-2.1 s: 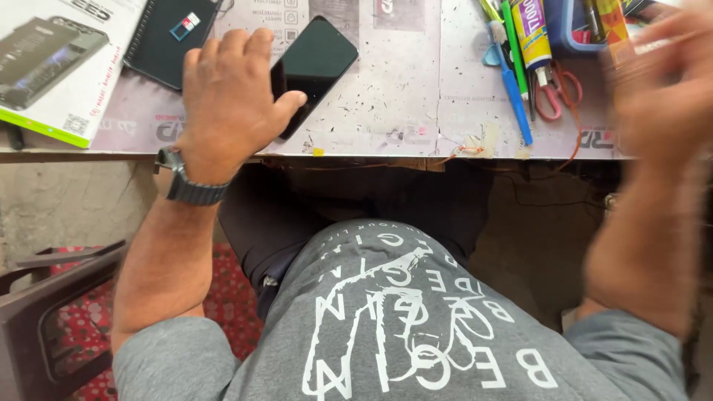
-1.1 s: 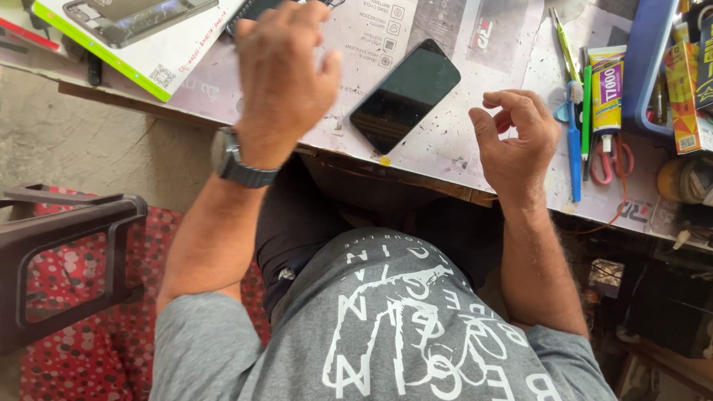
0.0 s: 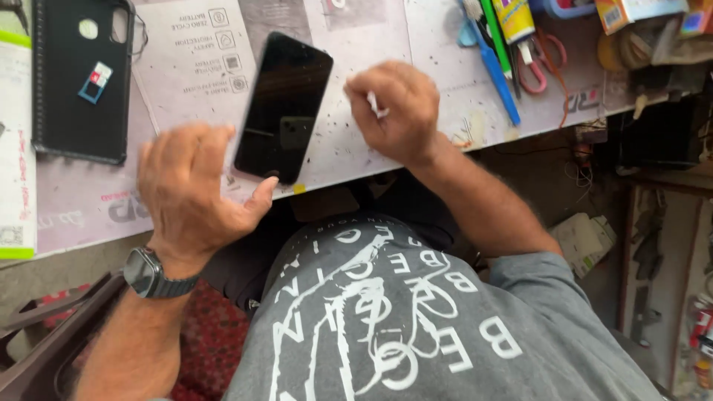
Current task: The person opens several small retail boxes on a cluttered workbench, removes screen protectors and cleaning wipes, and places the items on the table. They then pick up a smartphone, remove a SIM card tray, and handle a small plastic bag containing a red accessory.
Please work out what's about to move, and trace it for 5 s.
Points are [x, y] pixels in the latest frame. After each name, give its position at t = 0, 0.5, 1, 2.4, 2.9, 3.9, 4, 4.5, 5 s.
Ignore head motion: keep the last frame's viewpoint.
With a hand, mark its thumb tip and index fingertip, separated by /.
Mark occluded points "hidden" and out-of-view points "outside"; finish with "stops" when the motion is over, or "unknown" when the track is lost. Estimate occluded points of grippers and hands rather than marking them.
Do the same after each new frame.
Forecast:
blue smartphone with black screen: [283, 108] [310, 112] [321, 112] stops
SIM card tray: [95, 82] [95, 82] [95, 82] [95, 82] hidden hidden hidden hidden [208, 103]
left hand: [271, 175]/[232, 134] [301, 187]/[283, 160] [305, 197]/[299, 179] [133, 90]/[111, 89] [108, 86]/[99, 88] [114, 75]/[108, 79] [113, 73]/[107, 77] [116, 81]/[109, 87] [199, 93]/[203, 101]
right hand: [349, 77]/[353, 77] [355, 56]/[357, 58] [393, 45]/[393, 53] [304, 118]/[326, 56] [119, 69]/[117, 67] [131, 66]/[131, 63] [131, 67]/[129, 62] [131, 79]/[129, 70] [229, 89]/[229, 63]

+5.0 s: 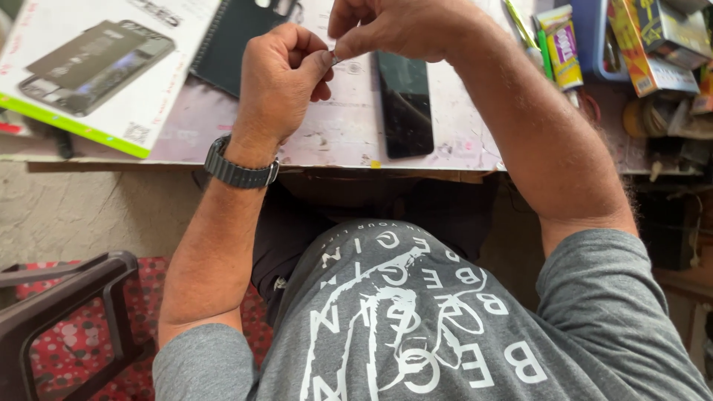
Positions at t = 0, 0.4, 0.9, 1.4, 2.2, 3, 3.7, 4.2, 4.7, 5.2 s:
blue smartphone with black screen: [404, 98] [404, 98] [395, 88] [444, 128] [438, 127] [436, 126] [431, 128] [434, 131] stops
SIM card tray: [333, 57] [348, 57] [344, 57] [397, 81] [413, 82] [404, 84] [405, 85] [406, 85] [409, 84] hidden
left hand: [330, 47]/[329, 55] [336, 52]/[338, 59] [334, 53]/[335, 59] [382, 75]/[385, 81] [404, 75]/[401, 82] [395, 77]/[394, 84] [397, 82]/[401, 57] [404, 96]/[416, 66] [408, 95]/[414, 70] [405, 84]/[412, 68]
right hand: [345, 56]/[349, 38] [383, 126]/[431, 56] [386, 125]/[410, 51] [468, 155]/[421, 89] [454, 154]/[423, 83] [427, 161]/[441, 76] [415, 166]/[442, 79] [434, 169]/[436, 82] [434, 173]/[430, 85] [457, 157]/[412, 92]

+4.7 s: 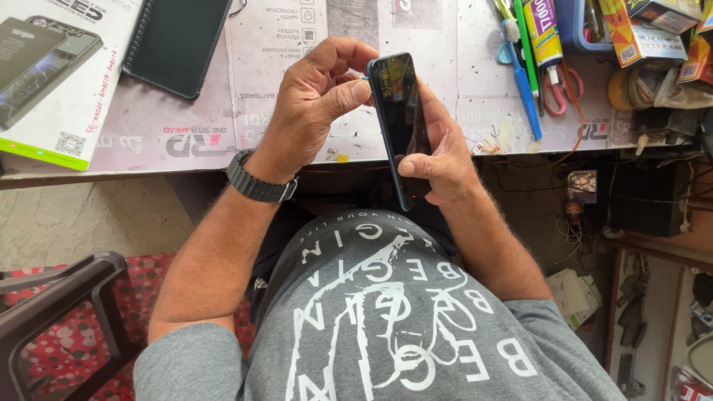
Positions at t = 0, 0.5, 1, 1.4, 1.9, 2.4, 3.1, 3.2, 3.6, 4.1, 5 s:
blue smartphone with black screen: [401, 129] [400, 132] [372, 104] [365, 112] [372, 125] [368, 122] [378, 125] [375, 117] [385, 127] [402, 159] [398, 166]
left hand: [367, 90]/[374, 62] [364, 78]/[373, 59] [336, 57]/[386, 61] [328, 74]/[353, 22] [345, 101]/[358, 39] [337, 110]/[341, 33] [368, 122]/[362, 59] [370, 118]/[368, 61] [386, 133]/[366, 40] [385, 173]/[396, 133] [379, 178]/[388, 146]
right hand: [401, 171]/[399, 74] [423, 153]/[379, 84] [389, 142]/[396, 53] [352, 187]/[379, 81] [385, 191]/[367, 98] [370, 197]/[371, 95] [395, 188]/[364, 98] [376, 185]/[379, 87] [394, 200]/[370, 102] [428, 223]/[371, 129] [425, 226]/[372, 134]

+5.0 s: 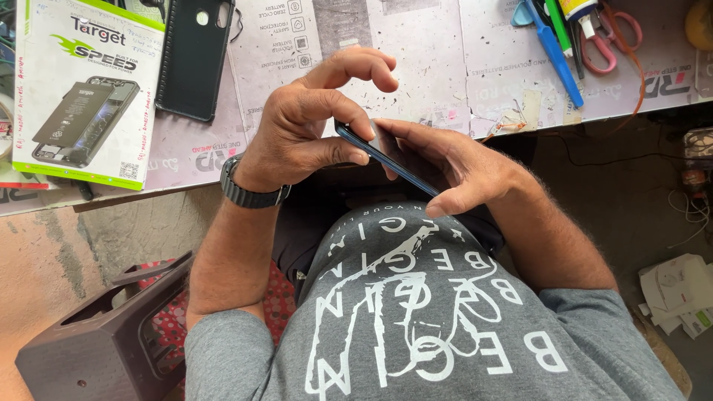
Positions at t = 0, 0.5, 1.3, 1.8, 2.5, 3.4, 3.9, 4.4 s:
blue smartphone with black screen: [390, 158] [391, 127] [421, 114] [411, 125] [404, 132] [294, 228] [252, 244] [247, 241]
left hand: [360, 175]/[365, 143] [359, 150]/[345, 28] [403, 134]/[401, 111] [401, 135]/[394, 115] [396, 143]/[387, 125] [281, 238]/[268, 198] [243, 259]/[246, 213] [193, 246]/[214, 213]
right hand: [431, 216]/[374, 128] [411, 197]/[396, 90] [410, 134]/[417, 110] [406, 135]/[414, 112] [416, 138]/[419, 106] [312, 227]/[300, 227] [292, 239]/[286, 217] [295, 255]/[286, 243]

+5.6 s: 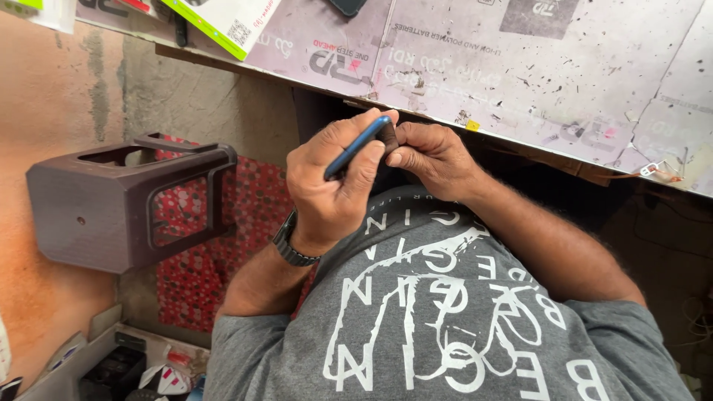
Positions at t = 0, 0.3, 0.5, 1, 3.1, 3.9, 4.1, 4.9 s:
blue smartphone with black screen: [365, 148] [370, 151] [369, 149] [387, 134] hidden [652, 35] stops
left hand: [375, 141]/[376, 113] [386, 141]/[384, 114] [386, 140]/[382, 113] [381, 96]/[390, 78] [655, 83]/[613, 65] [712, 209]/[643, 155] [681, 187]/[614, 138] [605, 230]/[683, 176]
right hand: [392, 158]/[380, 154] [392, 156]/[376, 148] [395, 155]/[378, 147] [421, 139]/[401, 138] [573, 163]/[572, 158] [630, 105]/[637, 91] [583, 146]/[592, 134] [629, 268]/[649, 241]

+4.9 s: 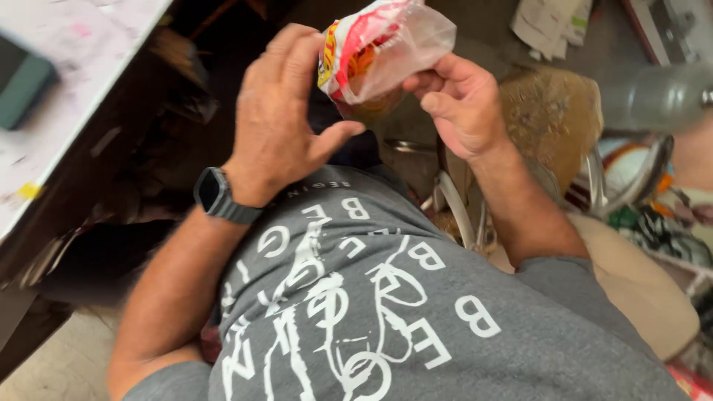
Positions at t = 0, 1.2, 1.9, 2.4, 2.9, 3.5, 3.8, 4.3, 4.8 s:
red and clear plastic bag: [379, 56] [311, 75] [308, 70] [310, 64] [329, 48] [325, 87] [330, 101] [319, 103] [322, 88]
bunch of yellow and orange rubber bands: hidden hidden hidden hidden hidden [331, 62] outside outside hidden
left hand: [351, 129]/[316, 46] [325, 140]/[311, 142] [319, 107]/[299, 121] [329, 127]/[277, 75] [333, 116]/[282, 49] [311, 101]/[303, 92] [313, 124]/[312, 105] [309, 129]/[305, 112] [316, 108]/[312, 90]
right hand: [424, 105]/[416, 64] [342, 128]/[346, 123] [347, 100]/[351, 91] [330, 109]/[335, 97] [339, 99]/[340, 87] [336, 29]/[336, 42] outside [255, 2]/outside [361, 119]/[337, 91]

